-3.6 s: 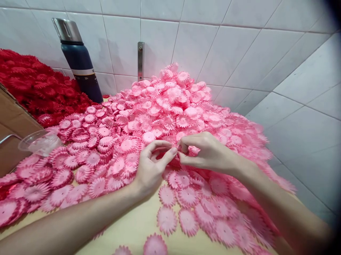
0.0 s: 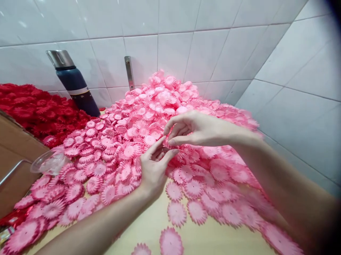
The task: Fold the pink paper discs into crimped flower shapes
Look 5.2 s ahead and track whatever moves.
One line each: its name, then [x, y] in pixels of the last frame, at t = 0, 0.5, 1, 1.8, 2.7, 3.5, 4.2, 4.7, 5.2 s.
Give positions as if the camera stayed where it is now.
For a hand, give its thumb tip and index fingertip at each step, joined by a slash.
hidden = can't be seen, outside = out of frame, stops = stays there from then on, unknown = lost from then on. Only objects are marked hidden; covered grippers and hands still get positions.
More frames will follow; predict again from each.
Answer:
pink serrated paper disc: [167, 142] [172, 143] [174, 142] [173, 146] [174, 145] [176, 147] [179, 141] [177, 144] [176, 146]
left hand: [179, 150]/[169, 137] [177, 147]/[178, 149] [176, 147]/[176, 145] [169, 142]/[171, 146] [181, 149]/[178, 158] [184, 152]/[180, 141] [176, 149]/[173, 139] stops
right hand: [172, 143]/[166, 140] [182, 130]/[184, 135] [185, 142]/[180, 141] [183, 152]/[181, 154] [180, 145]/[189, 155] [185, 148]/[184, 156] [193, 143]/[198, 146] [185, 146]/[188, 153] [180, 152]/[182, 153]

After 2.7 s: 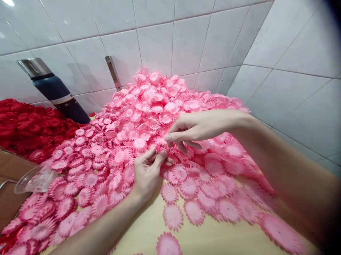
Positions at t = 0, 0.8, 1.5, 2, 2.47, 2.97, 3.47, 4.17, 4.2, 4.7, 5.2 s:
pink serrated paper disc: [162, 146] [165, 148] [168, 141] [166, 144] [165, 147] [168, 141] [172, 175] outside outside [129, 206] [99, 171]
left hand: [170, 150]/[168, 160] [173, 153]/[169, 141] [166, 150]/[163, 139] [165, 148]/[164, 142] [165, 148]/[163, 141] [168, 149]/[164, 142] [166, 151]/[164, 144] [157, 146]/[158, 141] [157, 145]/[158, 141] [113, 103]/[124, 97] unknown
right hand: [167, 147]/[179, 155] [173, 149]/[174, 156] [182, 141]/[187, 144] [174, 146]/[178, 152] [169, 153]/[172, 153] [176, 141]/[179, 143] unknown

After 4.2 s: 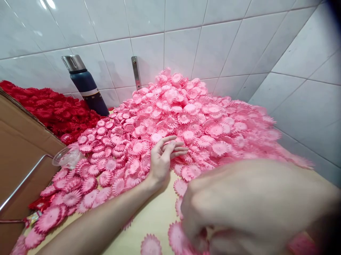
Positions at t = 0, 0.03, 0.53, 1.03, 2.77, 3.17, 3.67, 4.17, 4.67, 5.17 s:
pink serrated paper disc: [200, 248] [196, 243] [151, 188] [124, 155] hidden hidden hidden hidden hidden hidden
pink serrated paper disc: hidden hidden hidden hidden hidden [141, 130] [152, 125] [164, 121] [167, 121] [171, 120]
left hand: [176, 141]/[176, 138] [176, 141]/[176, 137] [151, 96]/[160, 92] [61, 18]/[78, 8] [143, 116]/[143, 113] [142, 136]/[140, 130] [145, 127]/[152, 125] [168, 124]/[167, 117] [169, 123]/[169, 121] [175, 128]/[174, 125]
right hand: [218, 244]/[212, 254] [218, 251]/outside outside [138, 157]/[143, 164] [138, 135]/[137, 140] [143, 135]/[142, 129] [161, 125]/[158, 121] [168, 127]/[163, 126] [172, 124]/[169, 127] [180, 117]/[176, 119]

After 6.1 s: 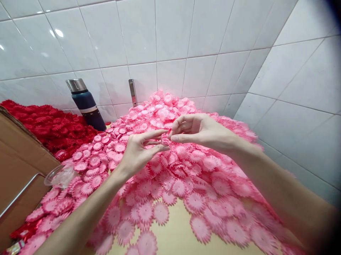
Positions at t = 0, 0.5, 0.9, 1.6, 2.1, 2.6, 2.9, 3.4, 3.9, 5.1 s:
pink serrated paper disc: [166, 140] [167, 141] [167, 139] [175, 142] [170, 149] stops
left hand: [169, 147]/[168, 131] [169, 149]/[171, 132] [170, 147]/[169, 130] [172, 153]/[173, 137] [173, 156]/[173, 141] stops
right hand: [173, 143]/[171, 135] [172, 142]/[172, 134] [172, 142]/[178, 131] [178, 139]/[180, 137] [175, 152]/[177, 143] [174, 150]/[177, 141] stops

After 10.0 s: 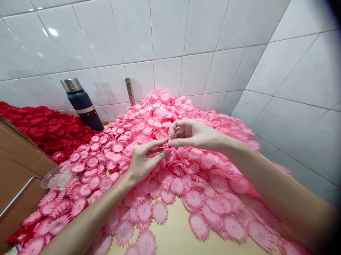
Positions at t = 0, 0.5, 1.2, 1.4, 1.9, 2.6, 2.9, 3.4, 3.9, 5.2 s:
pink serrated paper disc: [167, 147] [167, 148] [167, 141] [162, 142] [165, 146] [166, 144] [165, 141] [164, 147] [165, 141] [178, 143]
left hand: [169, 155]/[170, 140] [169, 154]/[170, 140] [168, 150]/[164, 135] [168, 150]/[164, 136] [168, 153]/[167, 137] [169, 154]/[168, 136] [168, 151]/[164, 134] [168, 153]/[169, 138] [167, 146]/[164, 134] [174, 156]/[179, 141]
right hand: [169, 147]/[174, 141] [170, 149]/[174, 141] [173, 144]/[178, 136] [172, 143]/[169, 143] [166, 147]/[168, 142] [168, 149]/[173, 140] [168, 143]/[165, 142] [167, 148]/[167, 145] [171, 143]/[174, 140] [185, 141]/[188, 146]

